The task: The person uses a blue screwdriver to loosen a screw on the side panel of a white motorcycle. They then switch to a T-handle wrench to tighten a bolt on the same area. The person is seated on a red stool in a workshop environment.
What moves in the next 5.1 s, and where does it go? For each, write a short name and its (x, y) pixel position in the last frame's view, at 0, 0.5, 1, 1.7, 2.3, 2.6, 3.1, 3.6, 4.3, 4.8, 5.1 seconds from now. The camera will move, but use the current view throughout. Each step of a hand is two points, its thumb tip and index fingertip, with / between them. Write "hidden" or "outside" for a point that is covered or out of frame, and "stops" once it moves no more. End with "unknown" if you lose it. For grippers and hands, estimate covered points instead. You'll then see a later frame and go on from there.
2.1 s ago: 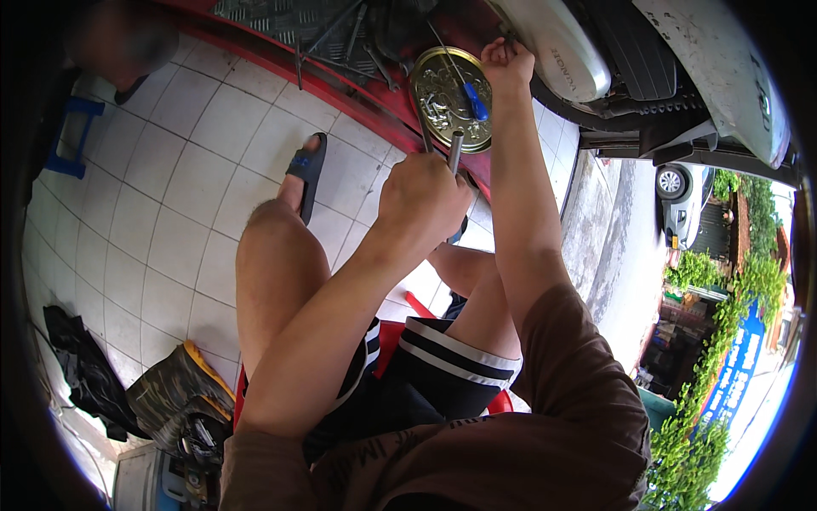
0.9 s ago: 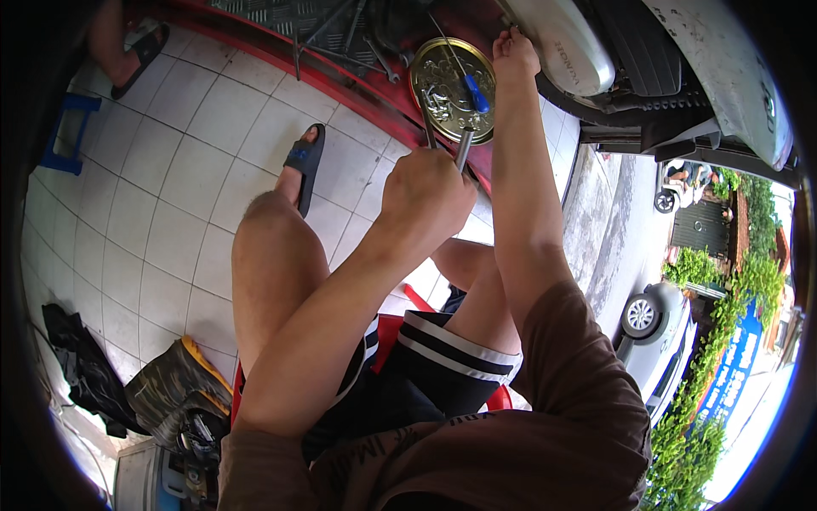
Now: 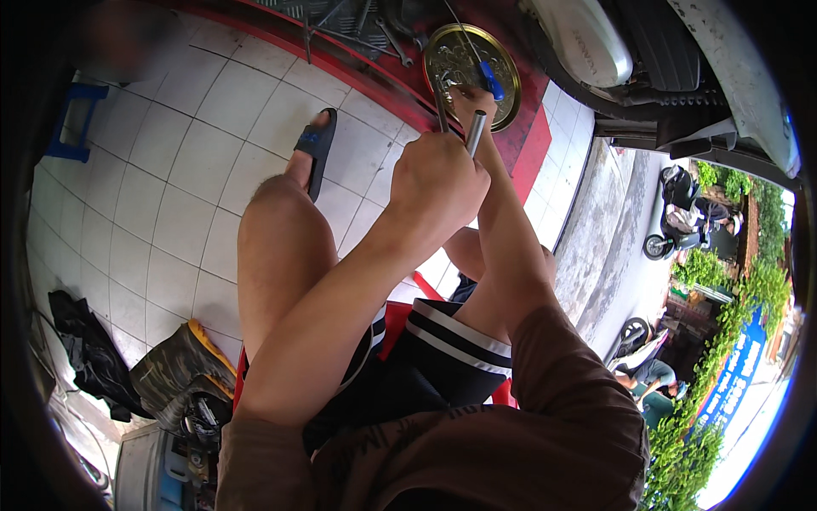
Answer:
steel T-handle wrench: (442, 118) (484, 67) (468, 54) (450, 29) (451, 26) (438, 28) (464, 31) (470, 27) (465, 24) (465, 29) (460, 29)
left hand: (463, 165)/(442, 173) (465, 147)/(452, 145) (467, 102)/(444, 100) (443, 59)/(431, 73) (417, 74)/(395, 90) (377, 63)/(392, 99) (349, 66)/(322, 47) (435, 131)/(447, 77) (466, 165)/(475, 121) (472, 172)/(464, 93) (422, 125)/(383, 78)
right hand: (452, 88)/(456, 85) (502, 49)/(460, 49) (486, 4)/(468, 10) (401, 113)/(385, 109) (390, 95)/(376, 112) (421, 77)/(414, 123) (435, 53)/(423, 67) (436, 37)/(417, 55) (438, 27)/(418, 41) (448, 25)/(434, 39) (459, 18)/(445, 31)

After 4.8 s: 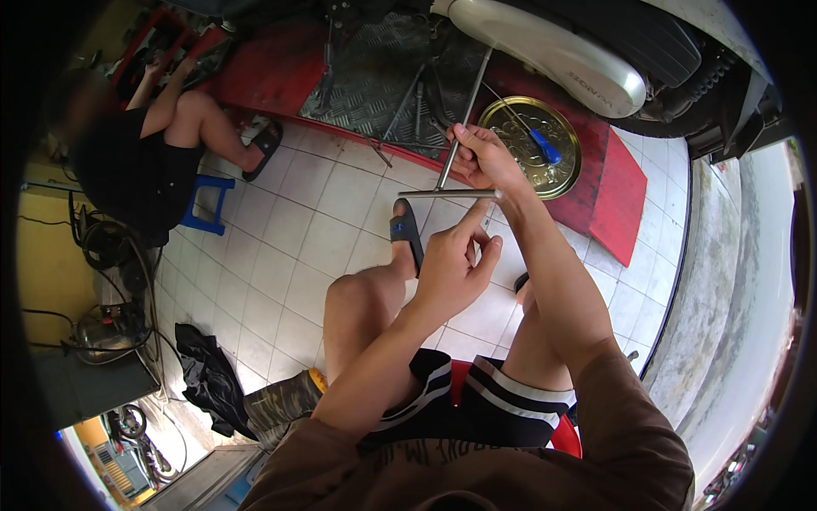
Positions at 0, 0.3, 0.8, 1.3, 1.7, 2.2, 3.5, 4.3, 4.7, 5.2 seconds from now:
steel T-handle wrench: (462, 125) (462, 125) (458, 131) (452, 128) (452, 120) (450, 119) (450, 125) (439, 132) (446, 127) (459, 135)
left hand: (497, 246)/(471, 183) (451, 215)/(418, 183) (452, 189)/(468, 221) (446, 207)/(450, 206) (412, 192)/(395, 166) (413, 193)/(401, 167) (434, 193)/(406, 154) (441, 209)/(442, 173) (442, 204)/(423, 168) (463, 218)/(438, 182)
right hand: (455, 123)/(450, 138) (461, 114)/(454, 129) (435, 170)/(423, 174) (441, 140)/(431, 160) (440, 134)/(434, 155) (445, 126)/(436, 142) (460, 106)/(450, 112) (429, 148)/(423, 158) (450, 125)/(443, 138) (463, 117)/(459, 130)

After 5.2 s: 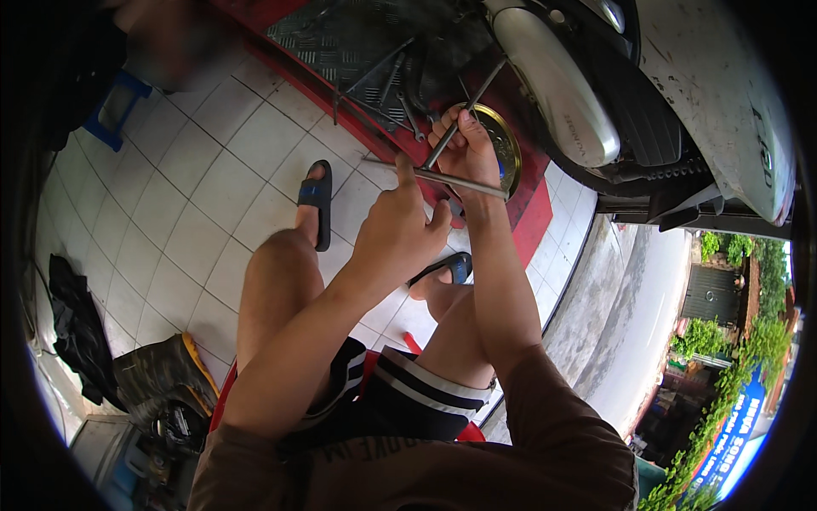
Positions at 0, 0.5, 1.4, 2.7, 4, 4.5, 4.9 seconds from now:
steel T-handle wrench: (457, 123) (463, 120) (450, 119) (449, 132) (485, 222) (480, 206) (485, 206)
small metal bolt: hidden hidden hidden hidden hidden (481, 59) (453, 156)
left hand: (434, 205)/(415, 159) (467, 228)/(458, 171) (417, 155)/(419, 168) (396, 119)/(427, 113) (491, 41)/(476, 39) (483, 66)/(471, 74) (453, 153)/(445, 149)
right hand: (464, 108)/(453, 117) (479, 100)/(468, 107) (449, 117)/(432, 129) (452, 122)/(440, 133) (489, 239)/(478, 247) (489, 236)/(477, 241) (487, 229)/(480, 237)

